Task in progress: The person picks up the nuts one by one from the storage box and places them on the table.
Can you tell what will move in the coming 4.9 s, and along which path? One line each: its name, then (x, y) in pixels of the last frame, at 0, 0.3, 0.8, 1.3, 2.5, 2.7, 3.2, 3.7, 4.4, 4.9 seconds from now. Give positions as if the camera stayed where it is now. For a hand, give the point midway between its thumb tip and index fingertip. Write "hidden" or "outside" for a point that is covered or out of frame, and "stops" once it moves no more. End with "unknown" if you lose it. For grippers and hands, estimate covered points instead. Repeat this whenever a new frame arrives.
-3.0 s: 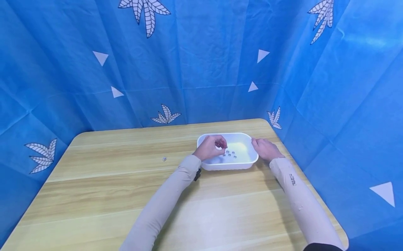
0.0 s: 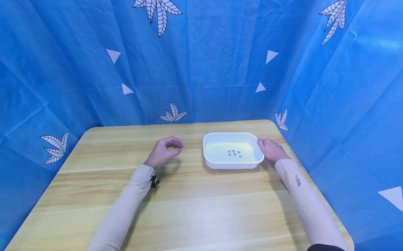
small silver metal nut: (182, 149) (176, 150) (173, 151) (174, 153) stops
left hand: (179, 148) (174, 149) (170, 150) (172, 152) (174, 155) (174, 155) (172, 148) (177, 143) (192, 141) (203, 144)

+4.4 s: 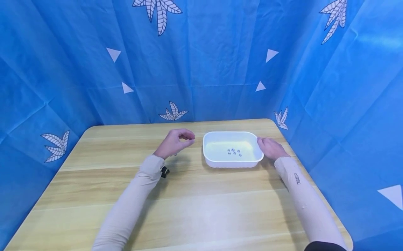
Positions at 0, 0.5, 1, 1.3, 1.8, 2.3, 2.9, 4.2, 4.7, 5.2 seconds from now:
left hand: (192, 140) (203, 143) (212, 145) (216, 145) (221, 148) (223, 150) (226, 151) stops

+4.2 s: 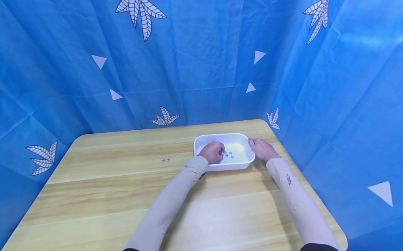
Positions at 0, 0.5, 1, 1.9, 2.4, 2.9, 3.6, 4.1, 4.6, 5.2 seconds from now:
small silver metal nut: hidden hidden hidden (223, 155) (225, 154) (224, 151) (221, 148) (216, 146) (209, 145) (194, 145)
left hand: (221, 155) (221, 155) (221, 155) (222, 155) (224, 153) (222, 150) (217, 148) (212, 147) (204, 147) (189, 146)

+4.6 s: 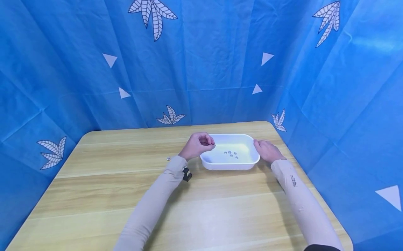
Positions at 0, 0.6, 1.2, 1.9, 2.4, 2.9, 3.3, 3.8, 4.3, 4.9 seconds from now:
small silver metal nut: (215, 145) (200, 145) (190, 148) (181, 153) (179, 156) stops
left hand: (210, 146) (195, 145) (185, 147) (177, 154) (175, 156) (175, 157) (175, 158) (174, 159) (175, 154) (184, 147)

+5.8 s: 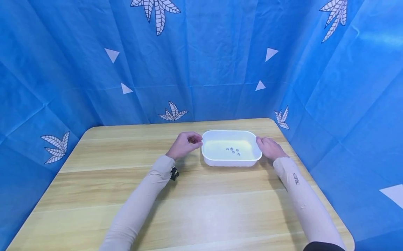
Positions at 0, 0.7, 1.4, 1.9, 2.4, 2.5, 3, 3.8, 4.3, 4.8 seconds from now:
left hand: (200, 142) (213, 145) (218, 146) (221, 146) (223, 146) (223, 146) (224, 147) (225, 147) (225, 148) (227, 151)

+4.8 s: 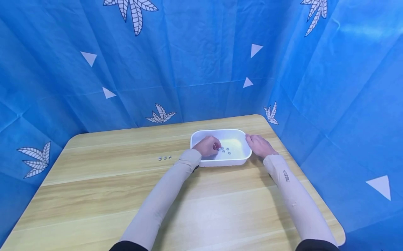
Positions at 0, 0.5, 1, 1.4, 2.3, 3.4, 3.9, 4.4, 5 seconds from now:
small silver metal nut: (219, 149) (220, 151) (219, 151) (219, 151) (222, 147) (222, 145) (218, 144) (214, 143) (205, 143)
left hand: (217, 151) (217, 153) (218, 151) (217, 151) (220, 147) (219, 143) (216, 142) (212, 141) (203, 140)

